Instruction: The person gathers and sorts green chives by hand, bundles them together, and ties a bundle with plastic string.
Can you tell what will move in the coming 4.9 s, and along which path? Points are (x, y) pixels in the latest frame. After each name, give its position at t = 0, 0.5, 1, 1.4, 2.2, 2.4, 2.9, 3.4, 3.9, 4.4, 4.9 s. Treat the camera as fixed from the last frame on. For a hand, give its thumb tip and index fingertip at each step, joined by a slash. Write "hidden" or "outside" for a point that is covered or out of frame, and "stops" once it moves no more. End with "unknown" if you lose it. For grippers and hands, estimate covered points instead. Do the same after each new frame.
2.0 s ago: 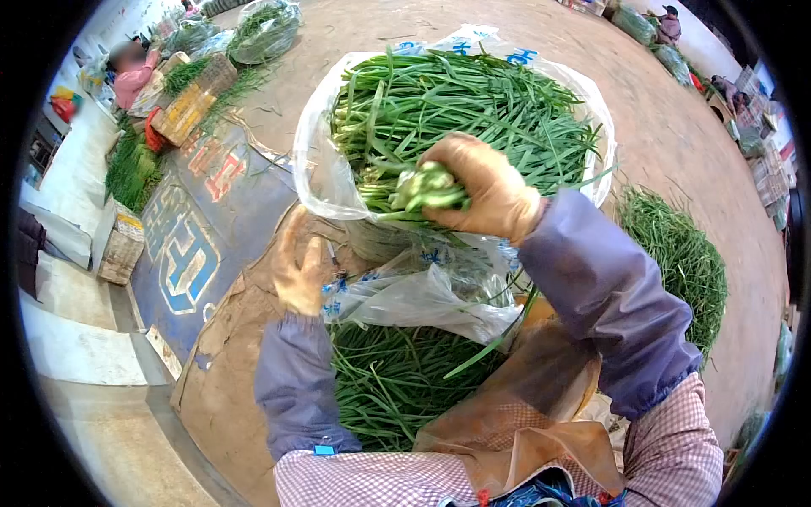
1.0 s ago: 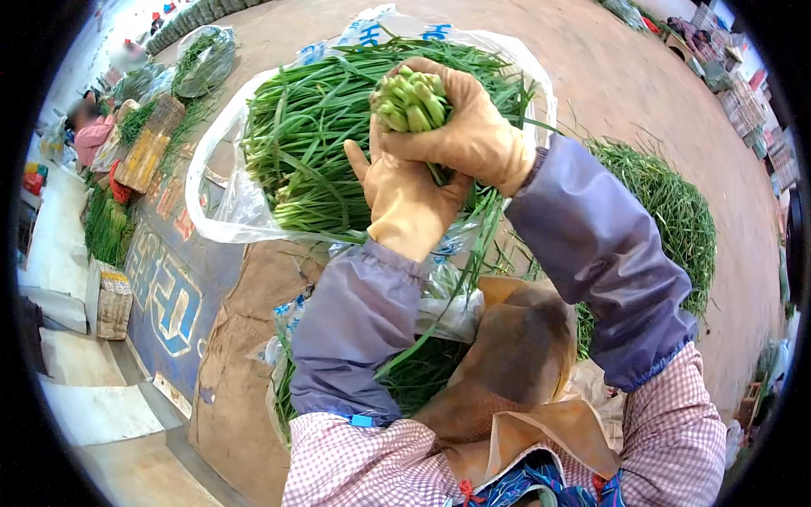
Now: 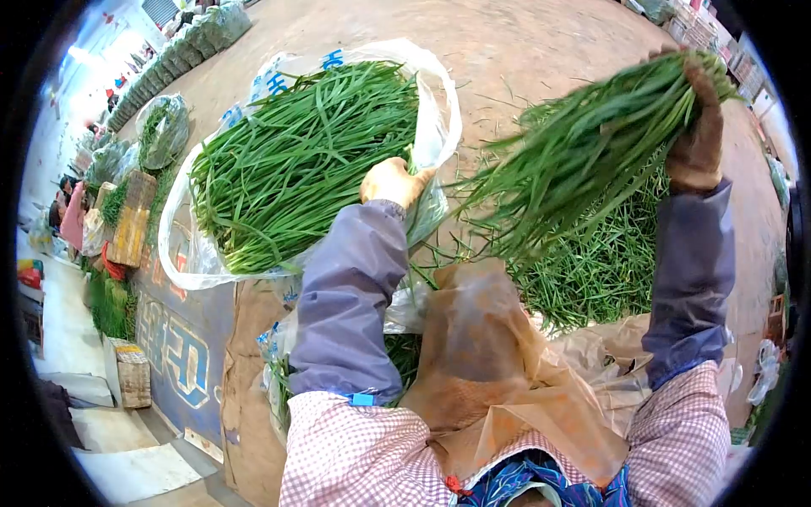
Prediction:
bunch of green chives: (596, 139) (636, 217) (720, 282) (596, 372) (610, 341) (578, 330) (527, 329) (609, 281) (593, 282) (503, 319) (498, 333)
left hand: (427, 172)/(399, 170) (496, 95)/(476, 68) unknown
right hand: (698, 69)/(672, 44) (665, 177)/(656, 138) unknown

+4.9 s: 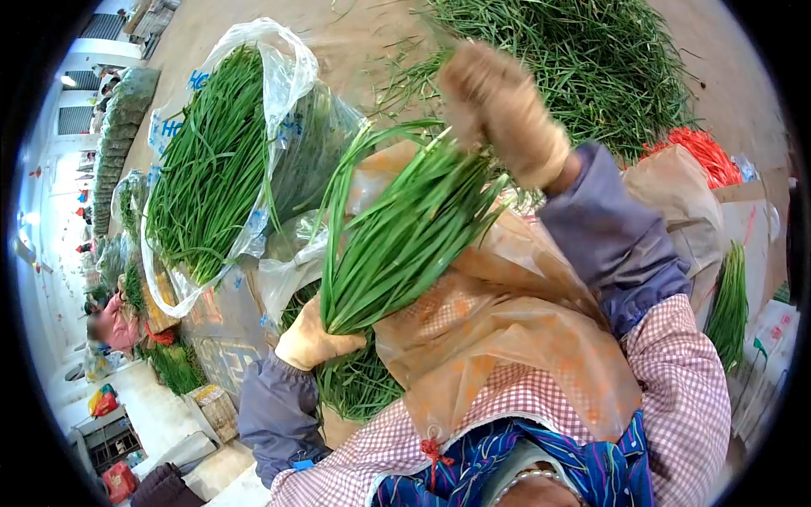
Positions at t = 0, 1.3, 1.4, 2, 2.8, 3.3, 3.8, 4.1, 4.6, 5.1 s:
bunch of green chives: (395, 241) (404, 232) (398, 231) (404, 225) (395, 228) (426, 240) (432, 246) (433, 248) (445, 254) (441, 248)
left hand: (365, 343)/(360, 292) (383, 341)/(382, 316) (384, 341)/(381, 310) (382, 342)/(386, 312) (379, 342)/(381, 314) (382, 328)/(377, 288) (376, 324)/(375, 291) (377, 326)/(373, 279) (379, 322)/(376, 265) (387, 325)/(373, 262)
right hand: (457, 65)/(447, 83) (483, 186)/(489, 171) (465, 189)/(467, 175) (514, 150)/(509, 131) (474, 166)/(469, 154) (472, 127)/(460, 103) (525, 113)/(514, 79) (526, 170)/(504, 150) (483, 160)/(483, 139) (536, 168)/(541, 141)

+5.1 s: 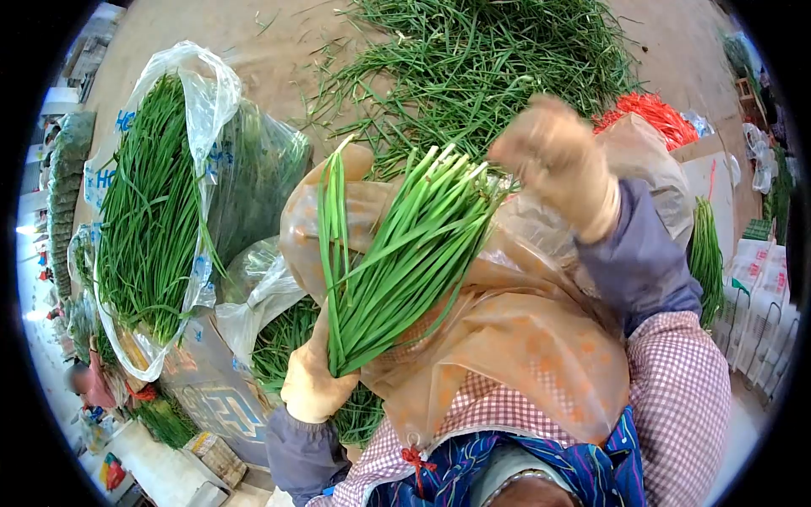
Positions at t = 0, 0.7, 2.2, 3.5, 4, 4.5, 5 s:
bunch of green chives: (399, 266) (409, 274) (398, 269) (377, 265) (368, 262) (370, 262) (363, 260)
left hand: (359, 357)/(330, 296) (355, 363)/(339, 301) (379, 373)/(353, 317) (375, 384)/(375, 356) (373, 385)/(374, 358) (373, 383)/(376, 356) (374, 390)/(381, 358)
right hand: (493, 166)/(495, 135) (439, 148)/(428, 133) (477, 145)/(474, 144) (467, 186)/(462, 190) (457, 151)/(435, 152) (534, 96)/(516, 108) (492, 174)/(476, 160)

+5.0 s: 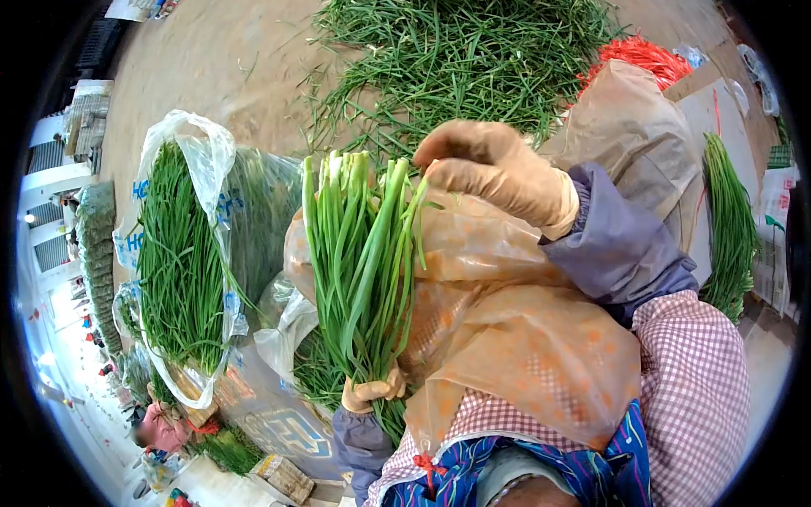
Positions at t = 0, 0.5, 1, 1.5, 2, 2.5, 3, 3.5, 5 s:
left hand: (386, 389)/(393, 359) (383, 388)/(391, 344) (387, 386)/(392, 351) (387, 385)/(391, 344) (385, 387)/(391, 353) (386, 387)/(391, 356) (397, 382)/(393, 355) (384, 386)/(391, 350) (402, 382)/(395, 346)
right hand: (425, 173)/(417, 162) (410, 166)/(411, 183) (405, 171)/(400, 168) (405, 210)/(391, 198) (414, 180)/(408, 182) (462, 92)/(455, 79) (387, 201)/(371, 186) (412, 162)/(403, 162) (442, 155)/(431, 167)

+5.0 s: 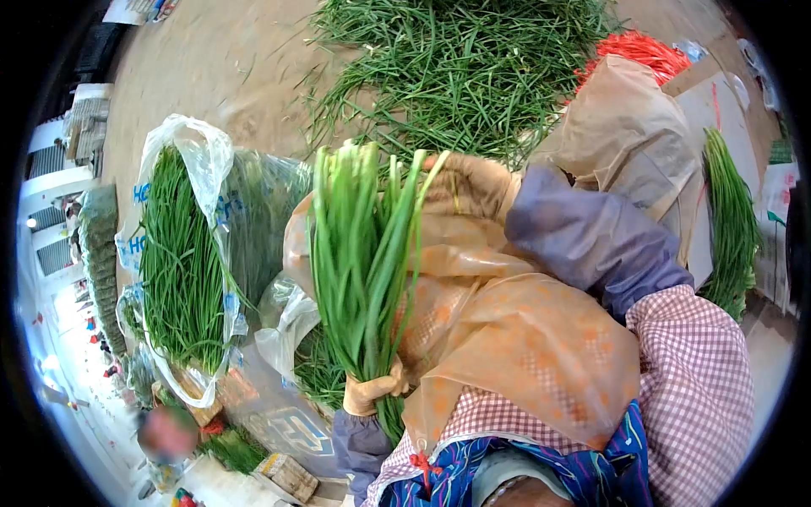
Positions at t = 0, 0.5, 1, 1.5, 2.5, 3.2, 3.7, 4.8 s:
bunch of green chives: (361, 266) (410, 284) (427, 267) (444, 272) (439, 277) (449, 272) (441, 263) (467, 182)
left hand: (398, 380)/(391, 344) (405, 404)/(380, 351) (437, 269)/(358, 190) (443, 288)/(443, 225) (401, 255)/(417, 221) (456, 276)/(418, 223) (451, 279)/(421, 230) (460, 137)/(476, 118)
right hand: (436, 155)/(425, 166) (404, 165)/(367, 186) (410, 168)/(384, 174) (532, 45)/(502, 32) (478, 173)/(459, 188) (487, 199)/(445, 162) (400, 205)/(382, 156) (610, 181)/(549, 74)

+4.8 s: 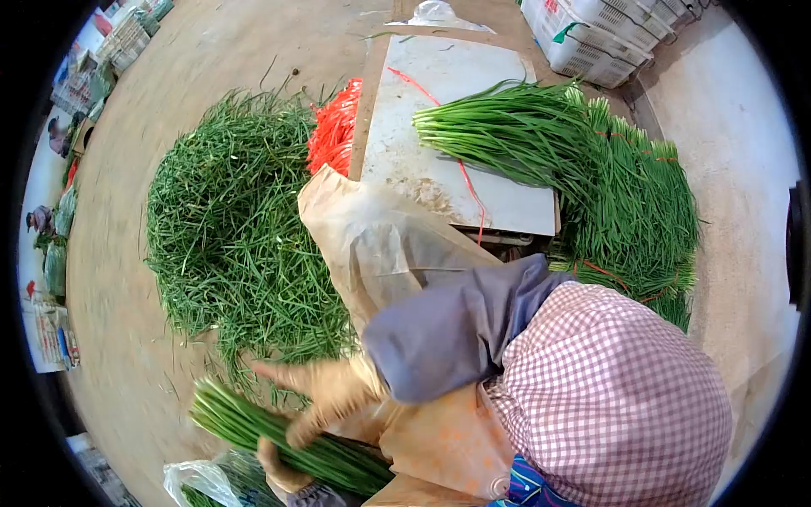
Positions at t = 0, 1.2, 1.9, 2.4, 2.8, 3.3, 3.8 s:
bunch of green chives: (289, 444) (497, 151) (483, 160) (472, 159) (468, 159) (462, 156) (427, 132)
bunch of green chives: (509, 131) (509, 131) (469, 122) (459, 124) (455, 124) (461, 120) (415, 107)
left hand: (261, 437)/(263, 404) (501, 163)/(495, 184) (485, 160)/(486, 171) (478, 165)/(482, 173) (476, 162)/(480, 171) (471, 161)/(477, 174) (480, 181)/(481, 180)
right hand: (290, 440)/(249, 362) (503, 149)/(486, 106) (474, 123)/(467, 105) (462, 122)/(454, 106) (441, 119)/(425, 108) (490, 178)/(442, 114) (465, 144)/(427, 88)

